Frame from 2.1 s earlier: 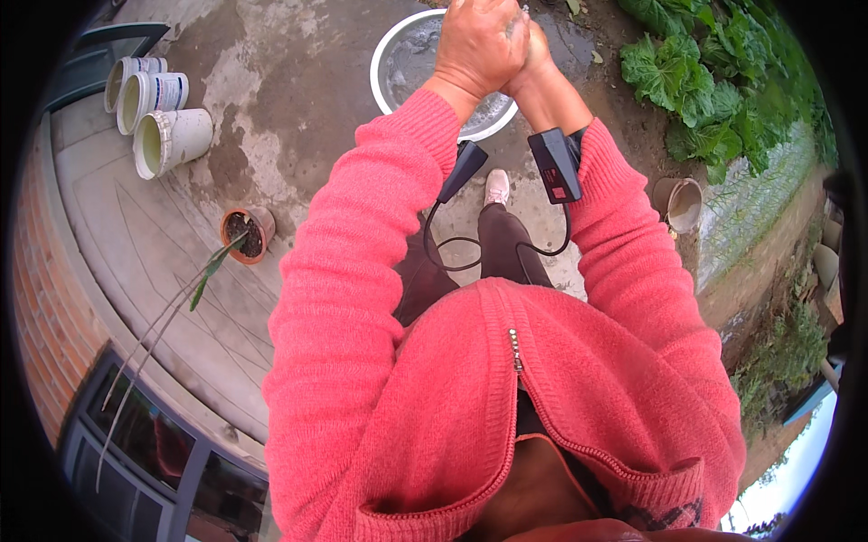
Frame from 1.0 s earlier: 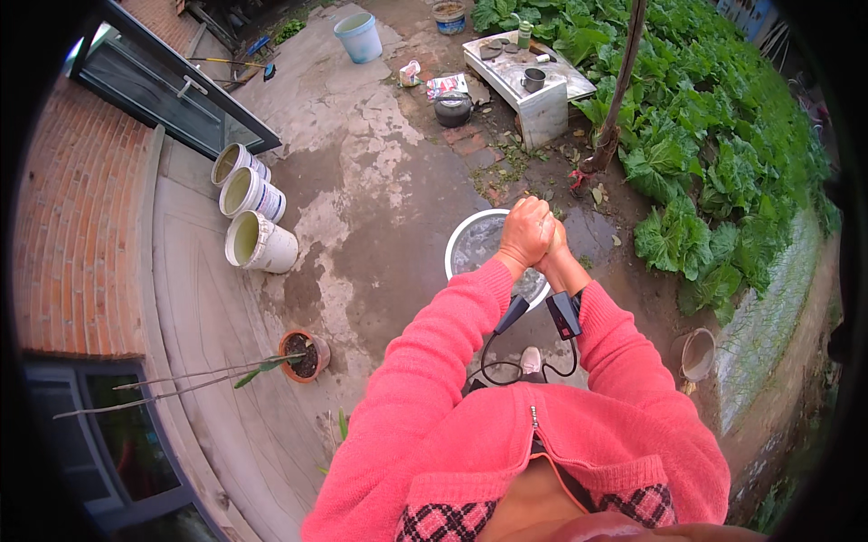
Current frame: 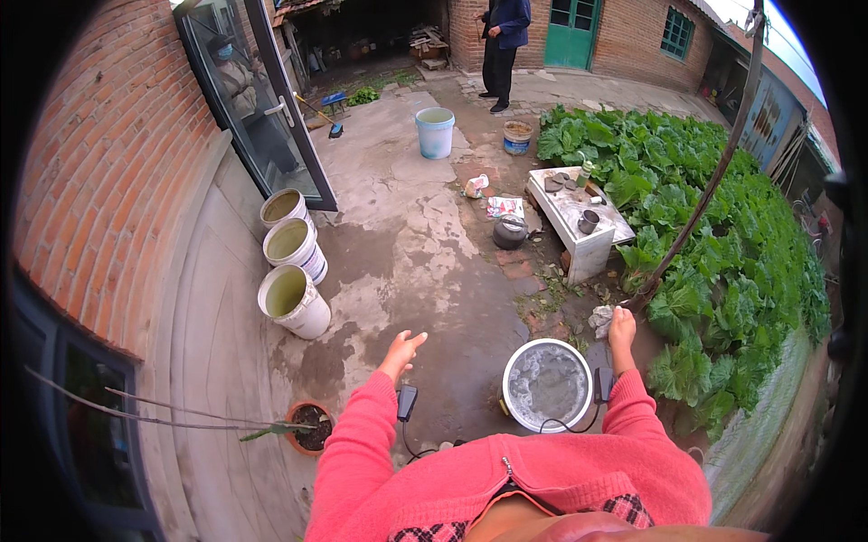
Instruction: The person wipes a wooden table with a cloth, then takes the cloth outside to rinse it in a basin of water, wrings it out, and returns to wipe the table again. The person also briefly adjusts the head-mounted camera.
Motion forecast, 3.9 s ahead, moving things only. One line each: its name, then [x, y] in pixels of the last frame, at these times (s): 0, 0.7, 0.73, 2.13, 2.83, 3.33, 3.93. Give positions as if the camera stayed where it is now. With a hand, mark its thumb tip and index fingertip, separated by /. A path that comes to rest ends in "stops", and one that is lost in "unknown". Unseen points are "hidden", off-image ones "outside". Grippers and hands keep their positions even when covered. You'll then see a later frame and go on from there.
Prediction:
grey cleaning cloth: [601, 320] [451, 204] [452, 201] [565, 219] hidden hidden [643, 288]
left hand: [425, 336]/[410, 331] [440, 190]/[445, 190] [443, 186]/[448, 187] [573, 205]/[572, 209] [602, 311]/[609, 304] [633, 340]/[636, 336] [624, 231]/[630, 232]
right hand: [617, 308]/[615, 313] [452, 190]/[448, 190] [454, 187]/[450, 187] [577, 221]/[580, 221] [606, 334]/[607, 327] [633, 348]/[632, 341] [654, 286]/[650, 285]

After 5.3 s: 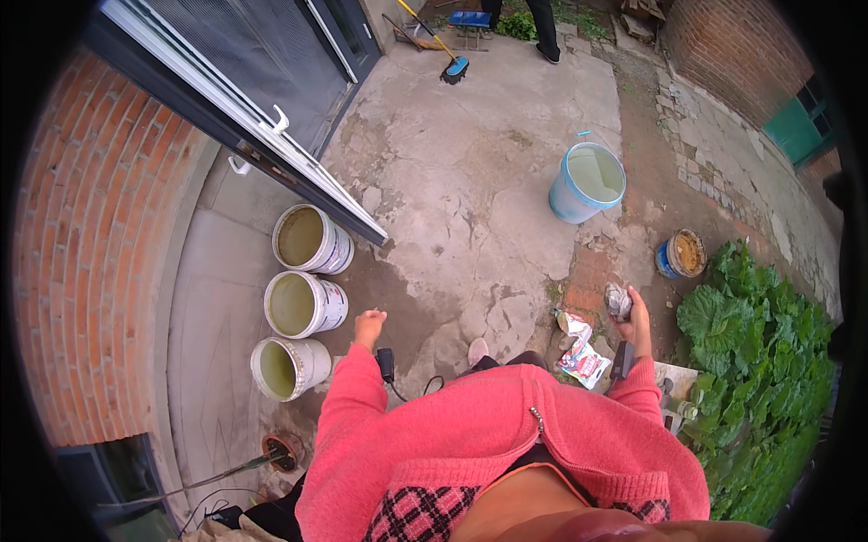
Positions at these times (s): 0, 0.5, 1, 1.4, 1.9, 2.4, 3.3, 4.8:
grey cleaning cloth: [618, 302] [559, 124] [460, 40] [407, 17] [291, 24] [264, 20] [271, 17] [243, 26]
grey mesh door curtain panel: [244, 47] [244, 47] [244, 47] [244, 47] [208, 35] [173, 83] hidden hidden
grey mesh door curtain panel: [305, 47] [305, 47] [305, 47] [305, 47] [305, 47] [312, 11] hidden hidden
left hand: [385, 314]/[379, 314] [384, 203]/[383, 201] [349, 117]/[340, 127] [290, 48]/[284, 54] [255, 31]/[253, 31] [202, 62]/[188, 70] [185, 88]/[184, 89] [159, 31]/[156, 29]
right hand: [631, 289]/[623, 292] [563, 111]/[561, 115] [459, 30]/[459, 33] [405, 10]/[406, 13] [286, 23]/[283, 26] [259, 15]/[265, 14] [271, 13]/[272, 14] [245, 20]/[245, 22]

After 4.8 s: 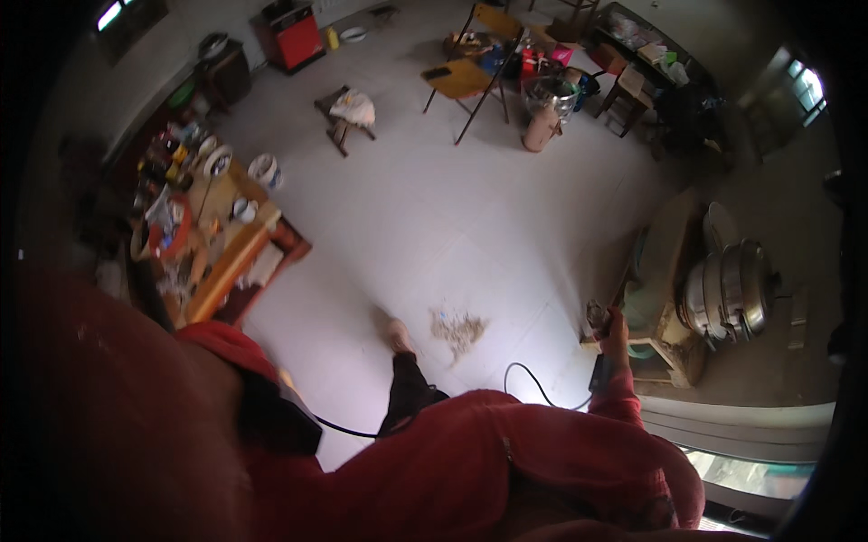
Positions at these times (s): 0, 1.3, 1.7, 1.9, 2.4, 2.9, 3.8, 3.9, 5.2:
grey cleaning cloth: [597, 318] [444, 104] [398, 47] [393, 35] [367, 2] outside outside outside outside
right hand: [613, 308]/[607, 311] [446, 94]/[445, 97] [399, 40]/[397, 43] [394, 29]/[392, 33] outside/[370, 1] outside outside outside outside

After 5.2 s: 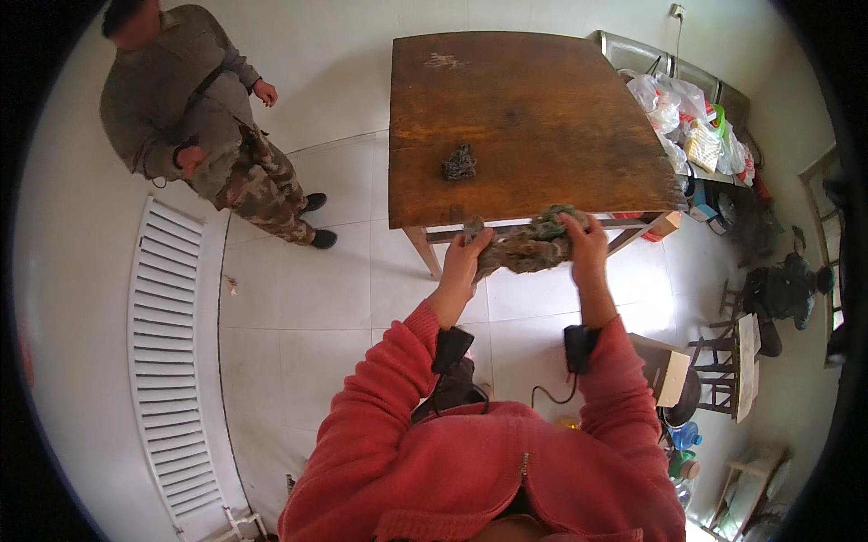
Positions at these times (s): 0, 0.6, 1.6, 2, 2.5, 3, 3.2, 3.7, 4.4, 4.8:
grey cleaning cloth: [525, 245] [536, 172] [529, 148] [506, 152] [593, 143] [583, 121] [572, 108] [576, 105] [572, 105] [552, 123]
dark steel wool scrubber: [460, 163] [460, 163] [452, 142] [419, 142] [425, 149] [429, 151] [431, 149] [442, 142] [445, 148] [445, 148]
left hand: [491, 226]/[491, 231] [489, 164]/[477, 160] [457, 137]/[446, 123] [426, 138]/[417, 128] [435, 148]/[422, 138] [439, 150]/[425, 141] [441, 149]/[426, 140] [452, 145]/[440, 138] [448, 170]/[427, 160] [422, 198]/[415, 195]
right hand: [563, 215]/[564, 213] [540, 159]/[559, 149] [522, 152]/[537, 135] [506, 154]/[504, 139] [594, 152]/[597, 143] [579, 124]/[581, 119] [579, 112]/[581, 107] [577, 115]/[581, 109] [571, 106]/[580, 104] [553, 124]/[562, 121]

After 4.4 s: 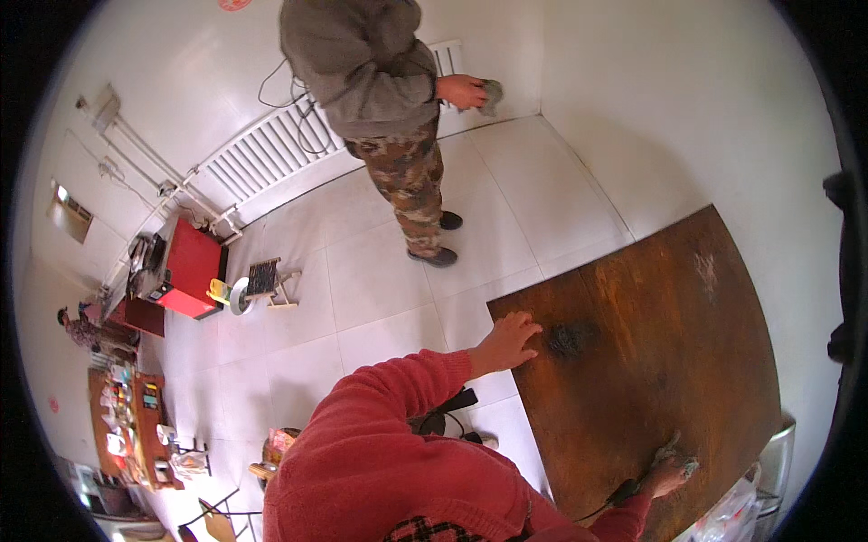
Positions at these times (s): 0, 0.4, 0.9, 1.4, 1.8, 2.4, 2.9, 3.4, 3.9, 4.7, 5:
grey cleaning cloth: [673, 462] [646, 446] [624, 447] [619, 447] [613, 452] stops
black cable: [301, 108] [301, 108] [301, 108] [301, 108] [301, 108] [301, 108] [301, 108] [308, 64] [325, 73] [309, 41] [286, 50]
left hand: [534, 356]/[540, 328] [489, 338]/[495, 328] [424, 324]/[426, 321] [383, 262]/[383, 263] [276, 174]/[276, 173] [284, 65]/[290, 65] [310, 54]/[315, 58] [324, 68]/[331, 53] [317, 74]/[321, 64] [285, 41]/[289, 34] [285, 33]/[287, 27]
right hand: [675, 458]/[682, 466] [649, 445]/[657, 452] [628, 443]/[639, 455] [630, 459]/[642, 462] [644, 480]/[652, 481] [575, 314]/[586, 310] [451, 203]/[459, 195] [373, 101]/[385, 95] [398, 121]/[408, 119] [428, 115]/[436, 115] [445, 112]/[451, 111]

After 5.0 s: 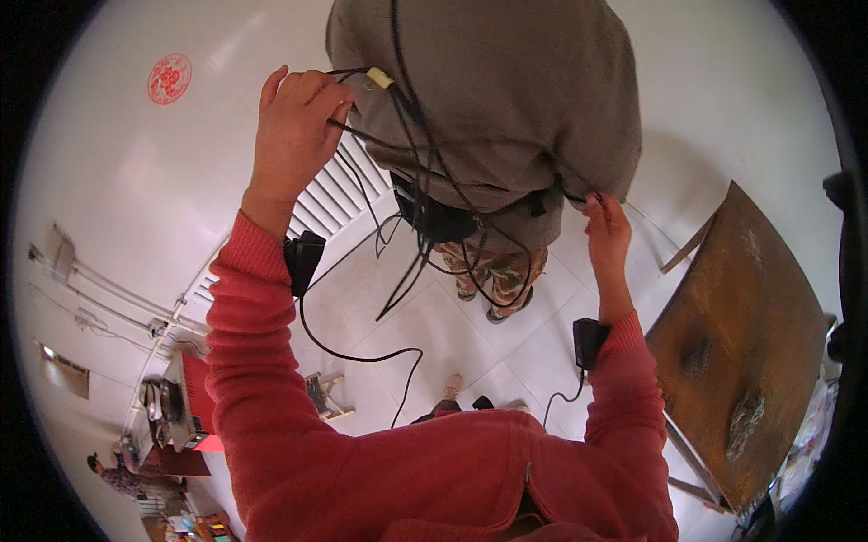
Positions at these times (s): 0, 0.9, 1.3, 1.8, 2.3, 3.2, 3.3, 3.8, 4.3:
black cable: [434, 146] [507, 150] [501, 146] [484, 188] [472, 189] [459, 193] [462, 198] [477, 196] [474, 204]
left hand: [340, 104]/[350, 92] [312, 135]/[323, 126] [287, 123]/[299, 105] [366, 132]/[364, 99] [376, 110]/[371, 88] [376, 115]/[363, 87] [375, 114]/[362, 87] [350, 116]/[348, 91] [541, 274]/[566, 231]
right hand: [591, 200]/[588, 196] [681, 198]/[680, 195] [668, 218]/[668, 208] [615, 225]/[621, 224] [662, 252]/[665, 246] [606, 264]/[611, 262] [604, 265]/[607, 263] [605, 273]/[610, 270] [587, 262]/[587, 250]

